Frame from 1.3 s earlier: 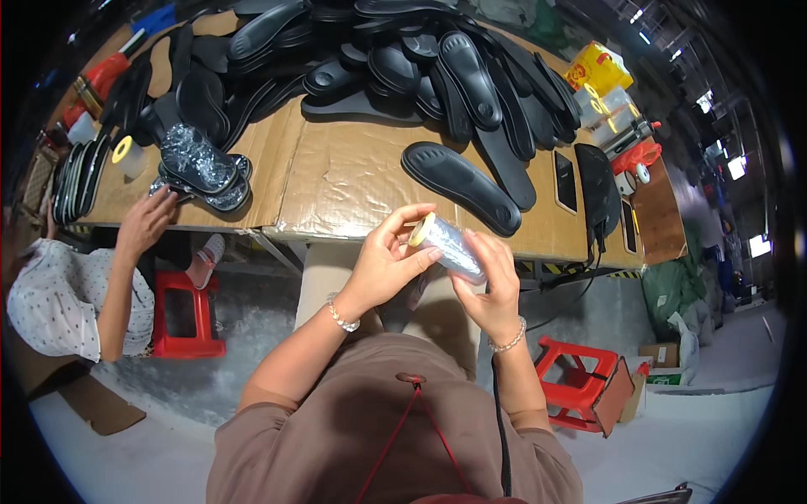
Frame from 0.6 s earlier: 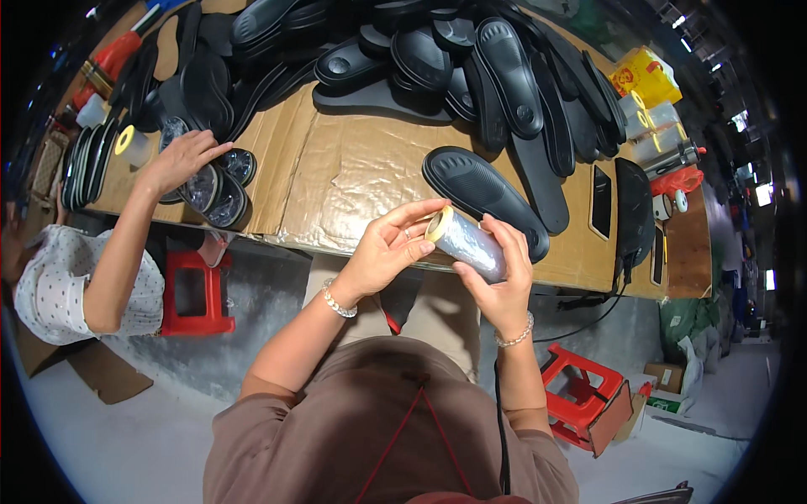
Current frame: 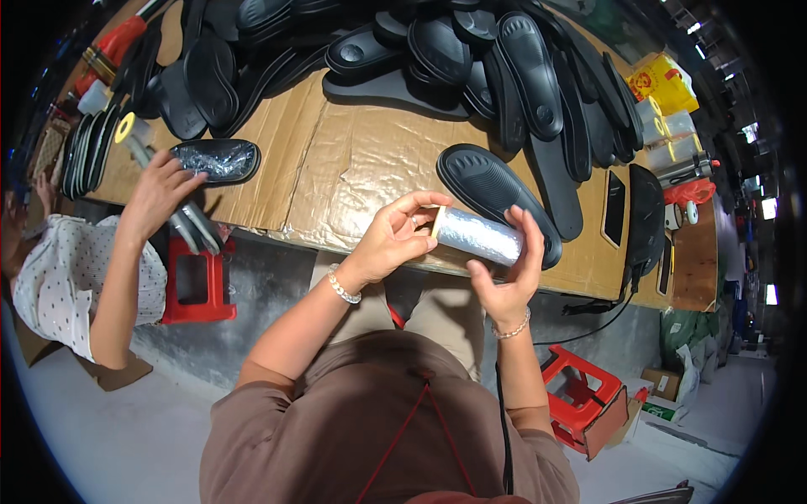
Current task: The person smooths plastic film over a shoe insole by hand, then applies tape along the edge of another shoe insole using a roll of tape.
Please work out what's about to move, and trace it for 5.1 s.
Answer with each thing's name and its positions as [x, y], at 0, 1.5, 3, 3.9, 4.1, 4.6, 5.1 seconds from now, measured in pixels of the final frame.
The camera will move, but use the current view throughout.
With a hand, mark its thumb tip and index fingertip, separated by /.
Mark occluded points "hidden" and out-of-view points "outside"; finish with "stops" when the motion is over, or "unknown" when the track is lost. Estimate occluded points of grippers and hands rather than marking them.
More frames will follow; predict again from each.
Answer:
roll of clear plastic film with yellow core: [478, 236] [464, 233] [455, 199] [449, 201] stops
left hand: [434, 241]/[449, 203] [420, 234]/[443, 194] [407, 194]/[427, 161] [399, 190]/[424, 159] [403, 194]/[425, 160] [410, 200]/[425, 167] [411, 196]/[425, 164]
right hand: [465, 256]/[502, 221] [457, 250]/[490, 210] [471, 221]/[480, 189] [462, 227]/[478, 190] [469, 222]/[480, 189] [468, 231]/[484, 195] [468, 238]/[471, 227]

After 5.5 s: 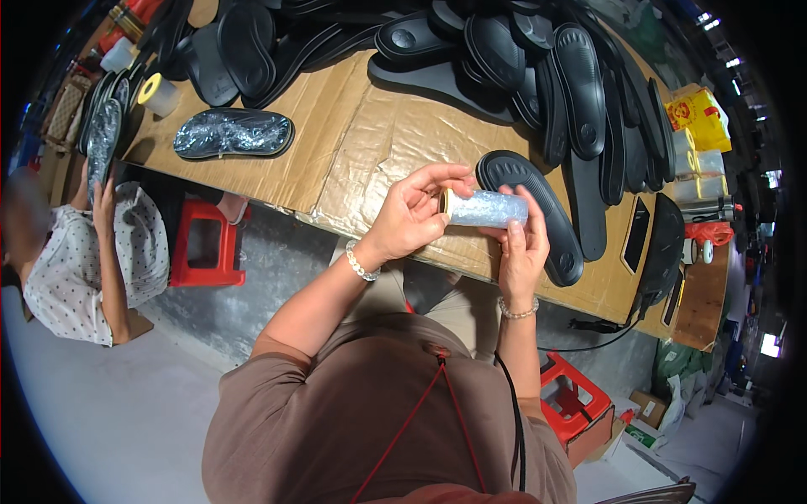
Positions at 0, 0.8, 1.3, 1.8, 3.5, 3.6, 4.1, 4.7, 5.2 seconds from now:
left hand: [441, 218]/[464, 167] [448, 207]/[469, 175] [444, 209]/[470, 173] [452, 207]/[474, 174] [453, 205]/[471, 177] [452, 200]/[468, 172] [447, 201]/[459, 162] stops
right hand: [511, 221]/[524, 188] [502, 238]/[525, 217] [507, 236]/[527, 207] [517, 229]/[524, 214] [508, 238]/[526, 217] [499, 243]/[527, 217] [510, 233]/[518, 201] [500, 244]/[513, 229] [506, 228]/[517, 196]

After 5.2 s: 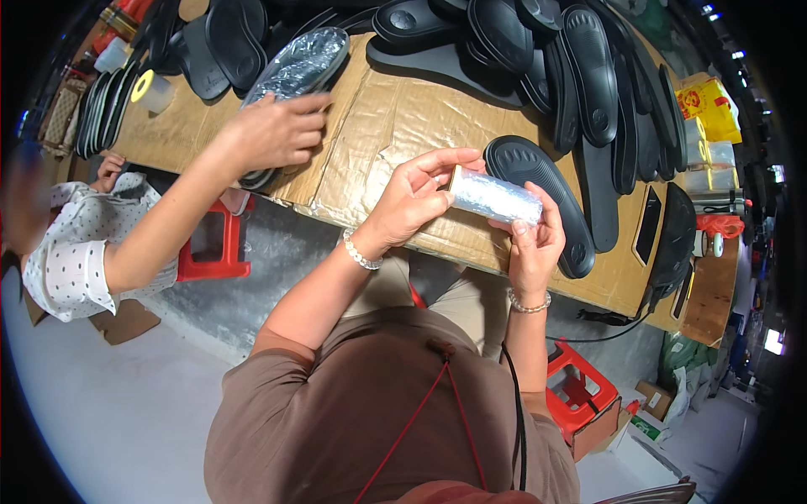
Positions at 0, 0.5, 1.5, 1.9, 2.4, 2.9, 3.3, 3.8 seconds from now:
left hand: [455, 195]/[472, 153] [461, 200]/[478, 151] [448, 198]/[465, 145] [451, 199]/[469, 149] [447, 223]/[486, 162] [463, 195]/[477, 152] [471, 196]/[487, 155] [466, 200]/[486, 166]
right hand: [515, 217]/[527, 183] [519, 219]/[529, 186] [499, 234]/[519, 213] [494, 241]/[506, 249] [501, 235]/[507, 234] [535, 220]/[510, 193] [550, 214]/[503, 190] [513, 222]/[500, 193]

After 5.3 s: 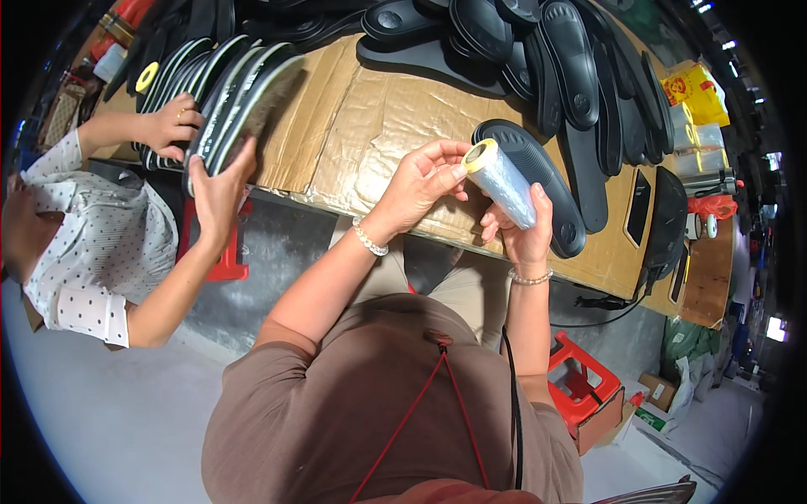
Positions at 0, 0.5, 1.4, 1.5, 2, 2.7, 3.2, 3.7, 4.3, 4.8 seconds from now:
roll of clear plastic film with yellow core: [501, 184] [495, 182] [486, 176] [490, 175] [493, 185] [500, 193] [502, 197] [499, 203] [491, 205] [487, 199]
left hand: [462, 170]/[473, 150] [463, 171]/[474, 140] [457, 176]/[459, 140] [462, 187]/[459, 145] [476, 204]/[468, 168] [483, 215]/[473, 183] [489, 225]/[478, 179] [479, 224]/[472, 193] [467, 201]/[463, 198] [462, 195]/[460, 191]
right hand: [538, 184]/[491, 190] [528, 185]/[492, 196] [487, 206]/[482, 179] [478, 209]/[490, 169] [468, 214]/[487, 168] [471, 216]/[488, 169] [473, 213]/[491, 169] [471, 215]/[484, 177] [468, 216]/[476, 178] [458, 218]/[487, 169]

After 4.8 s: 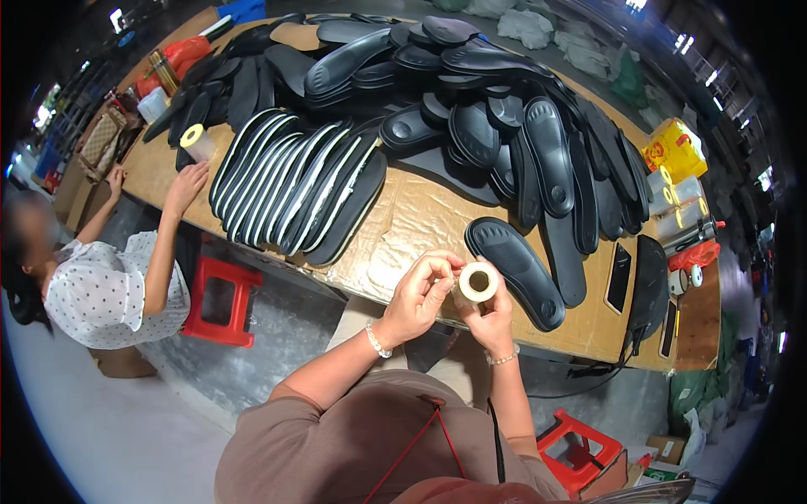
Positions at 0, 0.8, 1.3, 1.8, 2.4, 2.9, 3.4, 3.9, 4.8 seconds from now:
roll of clear plastic film with yellow core: [475, 285] [488, 348] [502, 362] [508, 364] [515, 367] [504, 344] [520, 334] [533, 326] [494, 333]
stacked pair of black insoles: [518, 268] [518, 268] [518, 268] [513, 270] [459, 239] [447, 236] [479, 277] [492, 283] [488, 282]
left hand: [453, 281]/[452, 278] [471, 315]/[469, 311] [488, 329]/[488, 323] [504, 292]/[529, 253] [448, 230]/[456, 224] [441, 230]/[437, 215] [435, 261]/[411, 217] [472, 297]/[475, 273] [457, 306]/[468, 288]
right hand: [452, 302]/[477, 260] [485, 329]/[494, 310] [504, 349]/[509, 341] unknown

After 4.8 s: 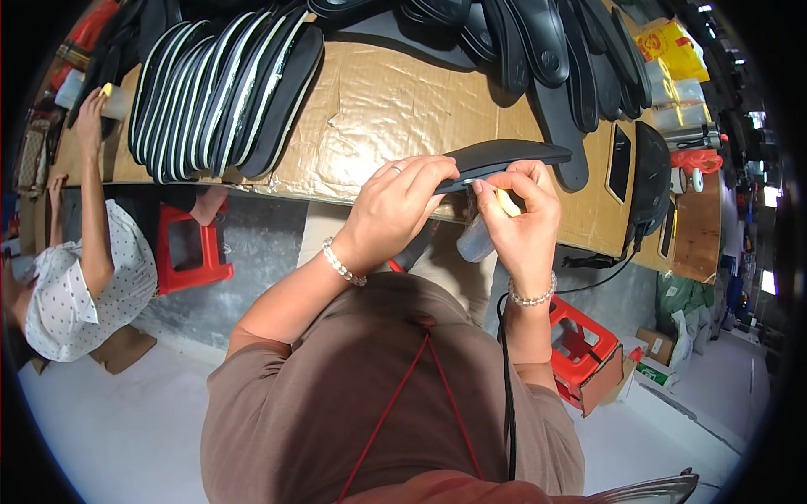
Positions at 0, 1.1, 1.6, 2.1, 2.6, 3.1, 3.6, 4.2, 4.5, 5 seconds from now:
roll of clear plastic film with yellow core: [487, 227] [489, 228] [489, 230] [490, 230] [491, 230] [504, 213] [526, 190] stops
left hand: [437, 195]/[448, 172] [430, 203]/[457, 185] [429, 206]/[464, 189] [429, 209]/[461, 186] [429, 204]/[460, 186] [429, 197]/[458, 184] [431, 199]/[461, 185] [433, 203]/[462, 191] [433, 206]/[463, 193] [435, 205]/[475, 184]

